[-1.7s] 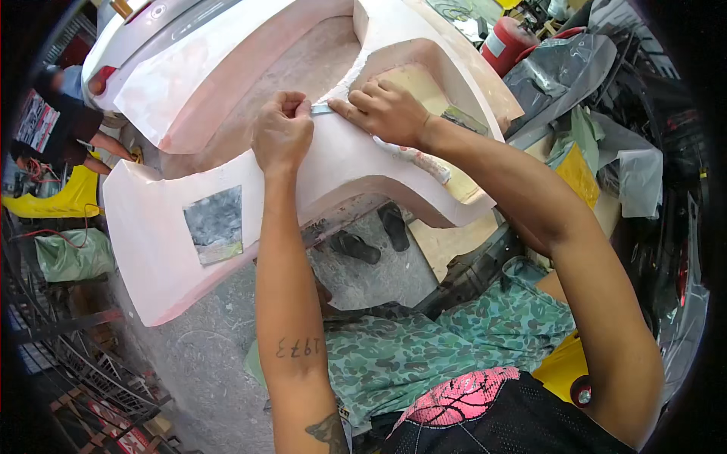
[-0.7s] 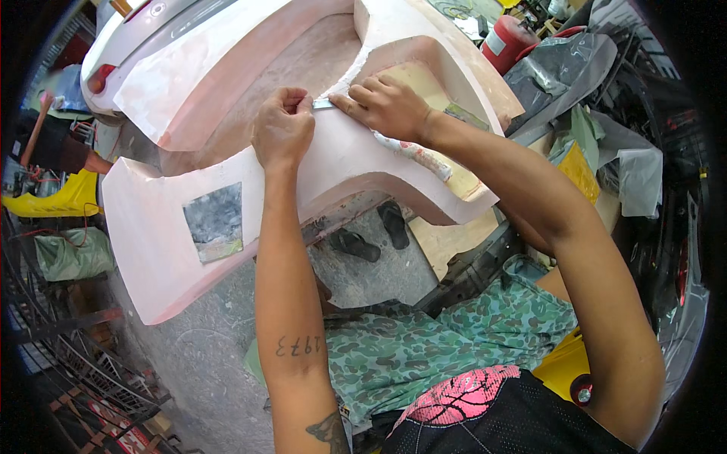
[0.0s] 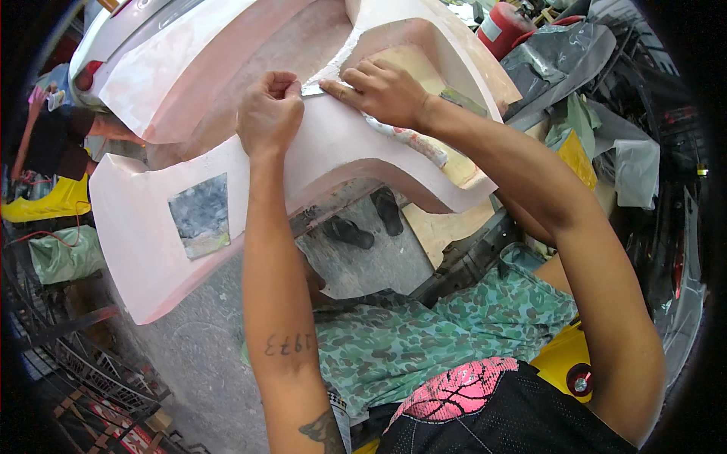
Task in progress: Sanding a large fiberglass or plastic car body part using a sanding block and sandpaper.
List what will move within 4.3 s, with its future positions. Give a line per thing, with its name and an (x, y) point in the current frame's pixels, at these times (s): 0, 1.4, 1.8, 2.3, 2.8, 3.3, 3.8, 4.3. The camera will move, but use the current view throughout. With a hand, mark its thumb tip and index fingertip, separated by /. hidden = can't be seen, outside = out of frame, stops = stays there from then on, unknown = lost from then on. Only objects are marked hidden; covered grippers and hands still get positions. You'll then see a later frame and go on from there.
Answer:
thin flat metal sanding strip: (312, 89) (314, 87) (314, 86) (332, 24) (512, 104) hidden hidden hidden
left hand: (293, 84)/(292, 81) (295, 82)/(288, 81) (295, 80)/(289, 80) (282, 78)/(271, 71) (300, 89)/(289, 86) (395, 211)/(382, 164) (463, 264)/(462, 217) (394, 179)/(361, 135)
right hand: (354, 98)/(326, 85) (351, 91)/(325, 78) (348, 89)/(324, 75) (386, 43)/(354, 21) (520, 125)/(520, 106) (499, 157)/(498, 155) (487, 158)/(486, 151) (489, 159)/(489, 151)

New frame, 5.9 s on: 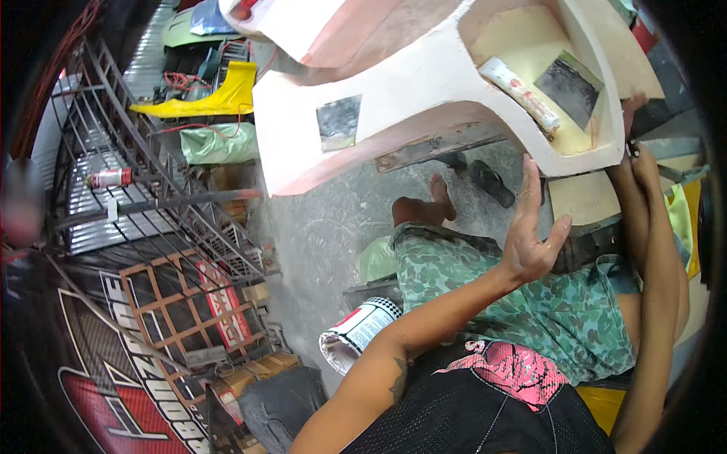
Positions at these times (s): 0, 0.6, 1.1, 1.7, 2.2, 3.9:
worn light gray sandpaper square: (338, 123) (338, 123) (316, 134) (298, 130) (523, 92) hidden
left hand: (564, 222)/(526, 162) (399, 157)/(403, 155) (328, 164)/(321, 154) (262, 145)/(258, 144) (528, 53)/(520, 57) (382, 249)/(379, 250)
right hand: (590, 96)/(586, 84) (625, 146)/(625, 134) (615, 142)/(614, 131) (612, 146)/(612, 137) (605, 145)/(602, 136) (620, 133)/(621, 128)

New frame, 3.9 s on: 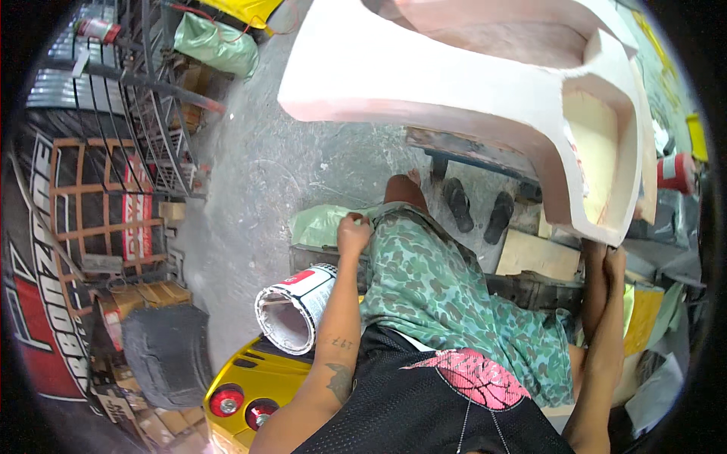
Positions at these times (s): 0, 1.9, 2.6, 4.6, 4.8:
left hand: (365, 217)/(360, 216) (387, 152)/(377, 153) (413, 119)/(364, 100) (319, 95)/(301, 86) (321, 98)/(302, 85)
right hand: (608, 244)/(610, 241) (636, 162)/(631, 148) (621, 174)/(621, 169) (617, 177)/(618, 175) (618, 178)/(619, 176)

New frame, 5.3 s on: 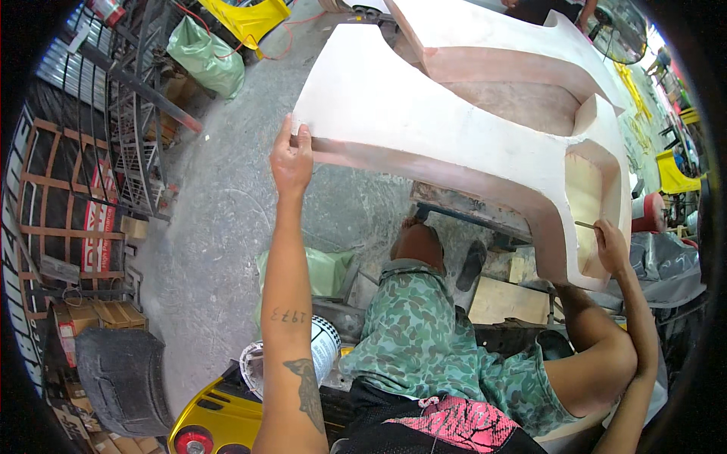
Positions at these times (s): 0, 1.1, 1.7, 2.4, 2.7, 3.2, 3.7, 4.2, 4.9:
left hand: (303, 127)/(291, 121) (295, 143)/(283, 134) (291, 146)/(283, 137) (284, 139)/(282, 139) (286, 138)/(282, 139) (284, 138)/(282, 138) (297, 130)/(296, 122) (293, 133)/(293, 122) (430, 177)/(406, 143)

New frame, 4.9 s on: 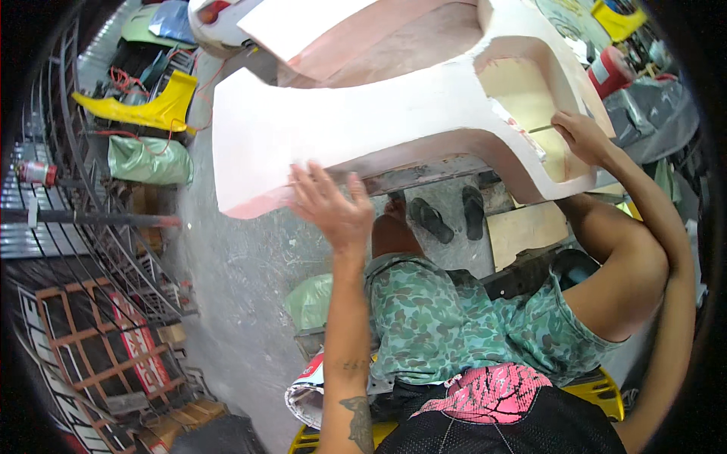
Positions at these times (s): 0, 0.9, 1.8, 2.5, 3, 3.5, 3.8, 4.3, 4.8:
thin flat metal sanding strip: (541, 128) (534, 127) (549, 125) (547, 124) (543, 128) (551, 95) (549, 71) (298, 133) (229, 213)
left hand: (352, 177)/(311, 162) (401, 186)/(362, 156) (363, 169)/(311, 176) (356, 168)/(299, 176) (458, 218)/(444, 193) (458, 228)/(452, 221) (462, 226)/(455, 217) (469, 210)/(465, 210) (463, 196)/(458, 199)
right hand: (559, 126)/(559, 124) (554, 126)/(555, 125) (564, 120)/(564, 119) (561, 121)/(559, 118) (560, 123)/(559, 121) (565, 100)/(562, 95) (562, 85)/(564, 84) (325, 120)/(315, 112) (219, 203)/(221, 201)

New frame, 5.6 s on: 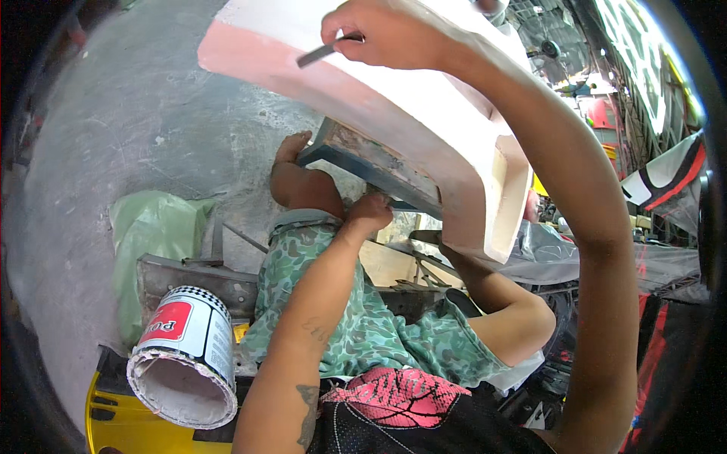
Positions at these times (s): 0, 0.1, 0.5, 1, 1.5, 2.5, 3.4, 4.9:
thin flat metal sanding strip: (319, 53) (343, 70) (433, 135) (409, 99) (519, 219) (476, 315) hidden hidden
folded gray sandpaper sheet: hidden hidden hidden hidden hidden (452, 322) (511, 327) (194, 32)
left hand: (394, 207)/(381, 205) (392, 207)/(379, 204) (390, 208)/(378, 209) (371, 200)/(362, 197) (387, 112)/(339, 82) (394, 178)/(381, 161) (363, 169)/(354, 162) (240, 39)/(212, 29)
right hand: (342, 44)/(336, 40) (362, 60)/(356, 56) (458, 133)/(456, 129) (434, 101)/(433, 98) (528, 232)/(531, 228) (480, 315)/(480, 317) (520, 323)/(519, 321) (437, 279)/(424, 274)

